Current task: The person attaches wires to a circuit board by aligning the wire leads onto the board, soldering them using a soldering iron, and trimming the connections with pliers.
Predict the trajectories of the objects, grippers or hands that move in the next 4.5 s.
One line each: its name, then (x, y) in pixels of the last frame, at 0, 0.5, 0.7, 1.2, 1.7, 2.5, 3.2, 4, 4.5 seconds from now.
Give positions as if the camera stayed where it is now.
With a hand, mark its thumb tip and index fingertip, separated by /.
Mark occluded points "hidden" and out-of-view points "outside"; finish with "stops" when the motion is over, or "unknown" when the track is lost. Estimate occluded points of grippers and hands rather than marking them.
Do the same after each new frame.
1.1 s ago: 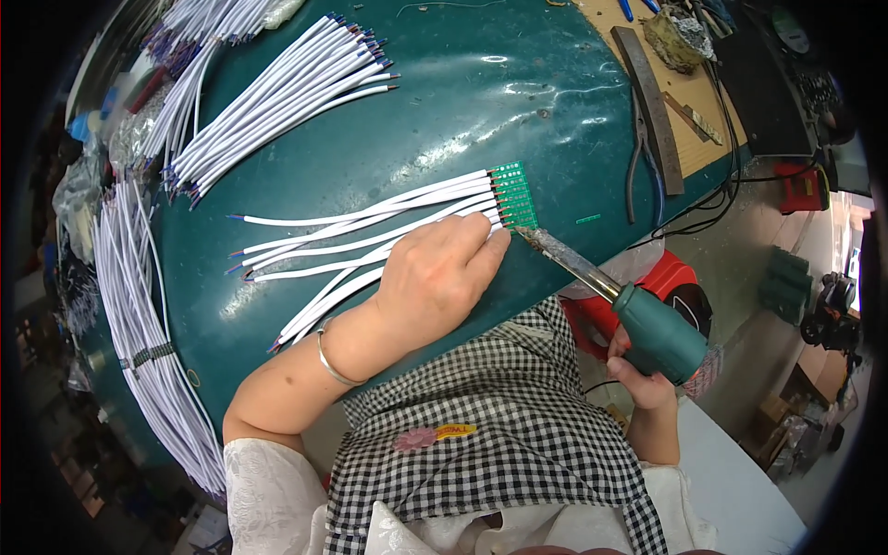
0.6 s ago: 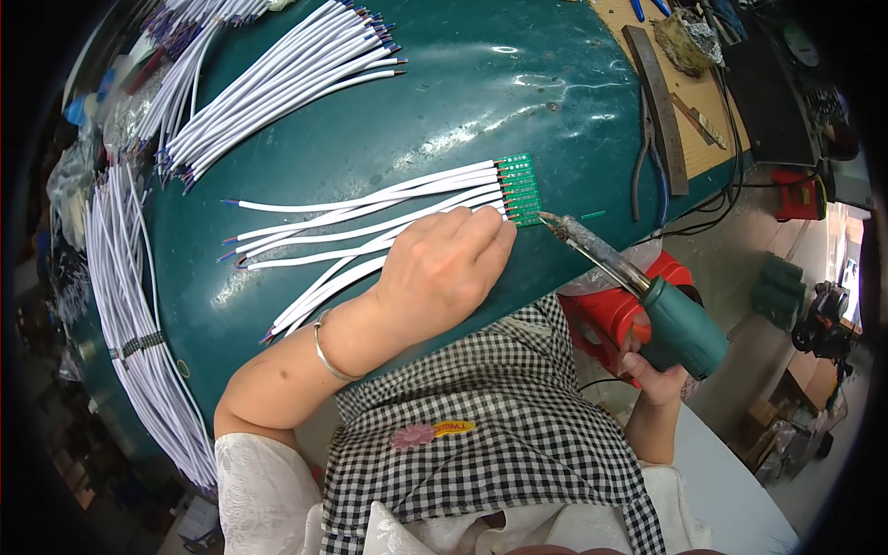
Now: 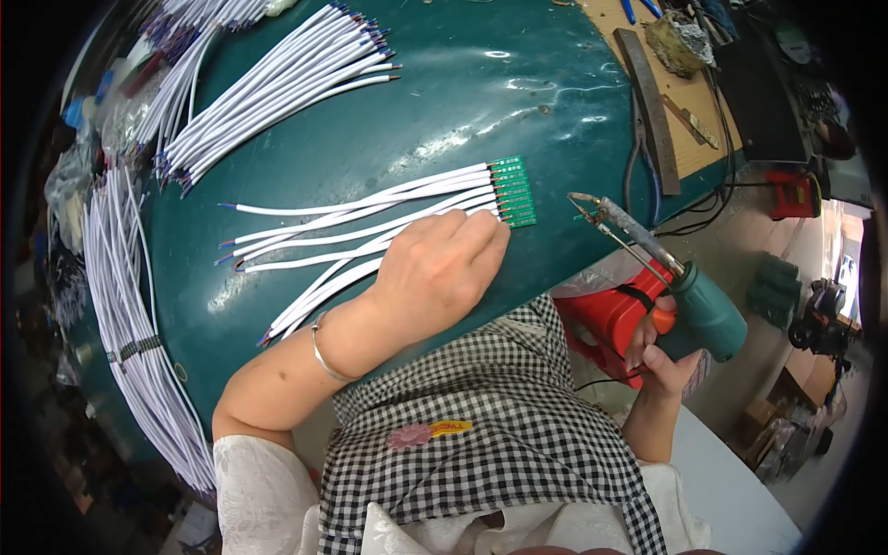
green soldering gun: (701, 301) (770, 217) (725, 152) (706, 127) stops
dark long-nose pliers: (641, 147) (641, 147) (641, 147) (641, 147) (635, 144) (625, 166) (556, 185) (617, 184) hidden
green circuit board with white wires: (405, 214) (405, 214) (405, 214) (405, 214) (405, 214) (405, 214) (405, 214) (377, 225) (384, 232)
left hand: (490, 256)/(512, 227) (473, 250)/(495, 227) (478, 245)/(496, 225) (481, 262)/(488, 237) outside outside (437, 504)/(432, 494) (485, 236)/(501, 171) (493, 255)/(507, 179)
right hand: (645, 352)/(660, 293) (773, 256)/(740, 210) (743, 170)/(706, 154) (649, 170)/(678, 157) (606, 185)/(615, 162) (635, 206)/(628, 157) (556, 200)/(564, 178) (581, 174)/(594, 169) unknown

